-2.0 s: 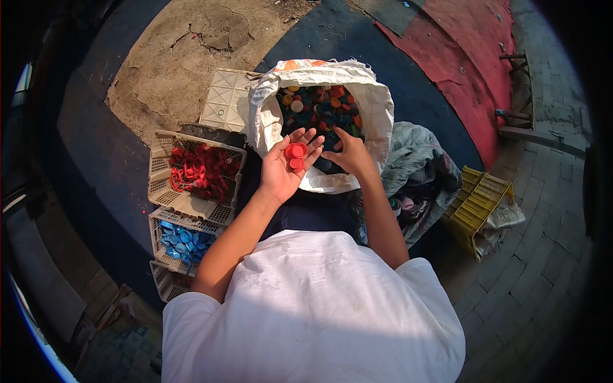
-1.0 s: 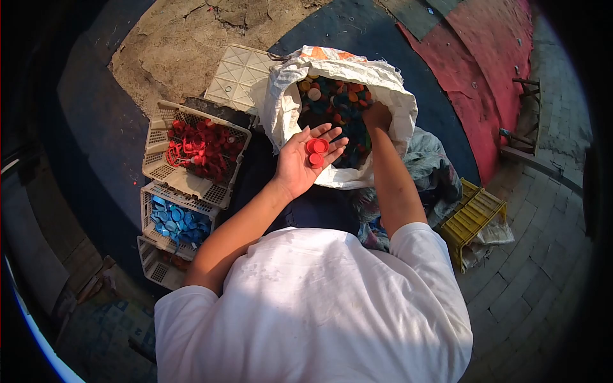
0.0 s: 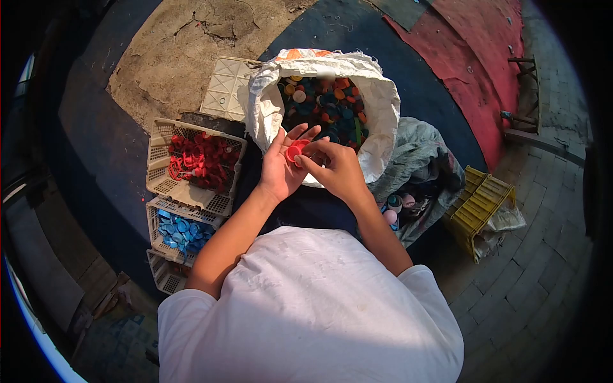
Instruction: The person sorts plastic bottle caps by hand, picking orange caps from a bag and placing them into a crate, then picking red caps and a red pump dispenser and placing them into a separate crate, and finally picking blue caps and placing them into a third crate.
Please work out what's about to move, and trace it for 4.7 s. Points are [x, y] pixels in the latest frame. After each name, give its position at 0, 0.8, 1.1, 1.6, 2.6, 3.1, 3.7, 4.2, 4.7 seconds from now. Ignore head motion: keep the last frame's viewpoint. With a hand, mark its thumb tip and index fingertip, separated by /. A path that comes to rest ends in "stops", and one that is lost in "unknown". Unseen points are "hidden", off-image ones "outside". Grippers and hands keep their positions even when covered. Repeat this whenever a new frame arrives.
large red bottle cap: hidden hidden hidden hidden [344, 133] [314, 142] [305, 152] stops
left hand: [280, 128]/[305, 125] [281, 136]/[305, 127] [282, 136]/[306, 128] [287, 135]/[311, 128] [283, 137]/[306, 129] [282, 137]/[301, 128] [286, 139]/[304, 133] stops
right hand: [303, 158]/[308, 152] [347, 136]/[344, 134] [350, 133]/[353, 126] [346, 131]/[346, 122] [349, 135]/[353, 133] [322, 151]/[328, 142] [344, 146]/[349, 140] [339, 97]/[346, 91] [332, 84]/[337, 83]

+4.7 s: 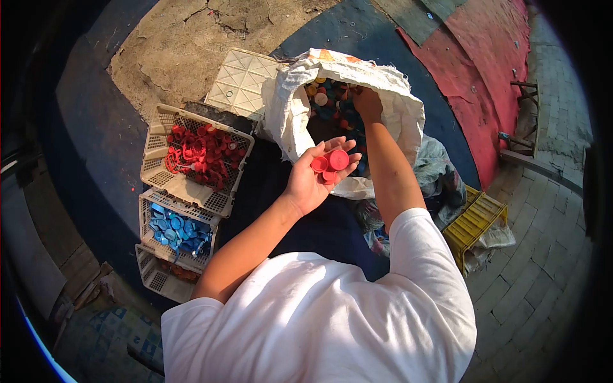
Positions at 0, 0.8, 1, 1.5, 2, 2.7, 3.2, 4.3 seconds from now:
right hand: [353, 91]/[357, 90] [352, 87]/[363, 79] [354, 91]/[362, 83] [354, 106]/[361, 103] [362, 153]/[367, 145] [338, 185]/[343, 170] [361, 111]/[366, 107] [378, 118]/[372, 123]

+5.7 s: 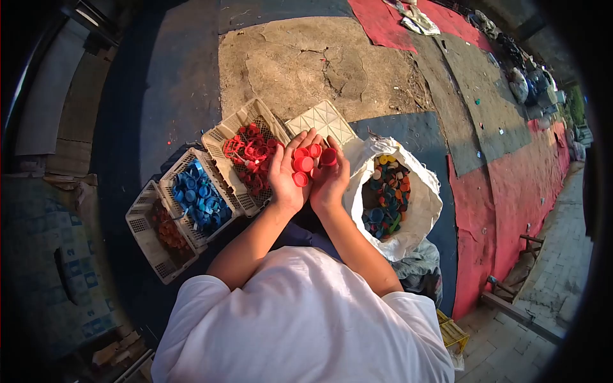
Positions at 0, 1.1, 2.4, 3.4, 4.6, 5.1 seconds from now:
handful of red bottle caps: [306, 163] [237, 167] [246, 147] hidden hidden hidden
left hand: [279, 144]/[305, 132] [212, 164]/[230, 153] [227, 154]/[242, 152] [338, 154]/[346, 157] [396, 187]/[409, 179] [395, 190]/[395, 187]
right hand: [341, 153]/[329, 139] [253, 152]/[246, 152] [265, 156]/[260, 158] [388, 242]/[390, 238] [396, 210]/[398, 206] [400, 192]/[402, 189]

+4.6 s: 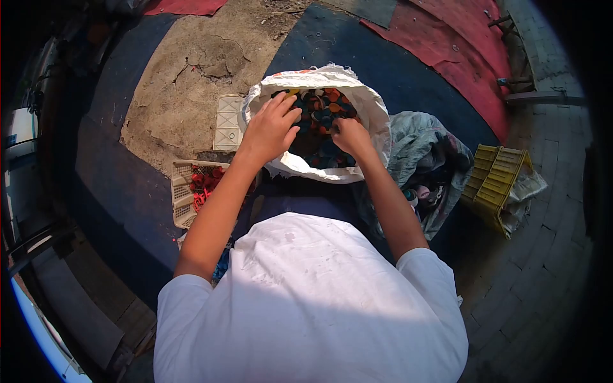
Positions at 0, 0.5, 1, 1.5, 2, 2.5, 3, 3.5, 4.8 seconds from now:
handful of orange bottle caps: hidden hidden [298, 133] [277, 149] [273, 155] [270, 159] [272, 160] [287, 147] [265, 145]
left hand: [297, 130]/[299, 109] [293, 138]/[294, 132] [280, 119]/[297, 120] [270, 130]/[283, 128] [264, 138]/[280, 133] [261, 143]/[277, 137] [263, 143]/[279, 137] [274, 127]/[294, 122] [248, 135]/[264, 123]
right hand: [334, 133]/[335, 125] [330, 107]/[330, 102] [304, 147]/[304, 138] [344, 115]/[344, 111] [331, 103]/[326, 91] [327, 99]/[324, 87] [327, 105]/[328, 99] [310, 135]/[308, 134] [321, 101]/[327, 93]

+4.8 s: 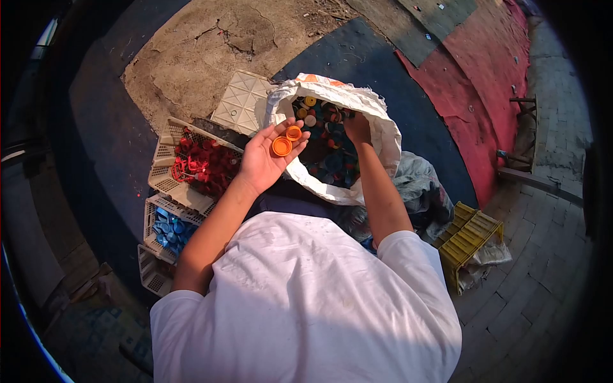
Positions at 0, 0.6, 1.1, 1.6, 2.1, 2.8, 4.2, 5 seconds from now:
handful of orange bottle caps: [285, 142] [281, 149] [282, 156] [284, 167] [297, 160] [307, 164] [298, 164] [300, 163]
left hand: [272, 125]/[292, 120] [267, 134]/[288, 127] [267, 141]/[288, 134] [269, 153]/[289, 144] [284, 145]/[304, 139] [296, 147]/[316, 143] [284, 145]/[302, 142] [289, 144]/[307, 140]
right hand: [342, 116]/[350, 110] [342, 98]/[344, 90] [338, 105]/[341, 93] [343, 117]/[349, 112] [358, 138]/[345, 136] [346, 155]/[345, 150] [343, 145]/[343, 136] [334, 144]/[329, 136]

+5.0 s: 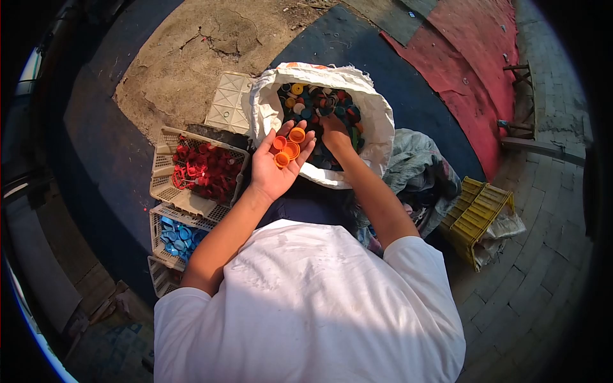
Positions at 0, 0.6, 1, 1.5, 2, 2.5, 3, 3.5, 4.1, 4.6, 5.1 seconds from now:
handful of orange bottle caps: [287, 147] [287, 151] [279, 147] [278, 149] [274, 150] [274, 152] [272, 153] [282, 146] [273, 147] [260, 154] [207, 200]
left hand: [273, 130]/[291, 123] [276, 130]/[294, 123] [267, 129]/[285, 124] [267, 129]/[283, 123] [264, 131]/[282, 122] [263, 134]/[280, 126] [261, 135]/[278, 126] [272, 127]/[290, 118] [261, 130]/[277, 118] [238, 142]/[258, 128] [177, 203]/[182, 178]
right hand: [326, 128]/[320, 121] [301, 148]/[299, 134] [287, 171]/[287, 151] [349, 147]/[351, 143] [342, 148]/[354, 143] [344, 147]/[348, 144] [338, 137]/[341, 136] [302, 147]/[303, 140] [278, 163]/[285, 147] [282, 132]/[277, 109] [215, 172]/[202, 152]

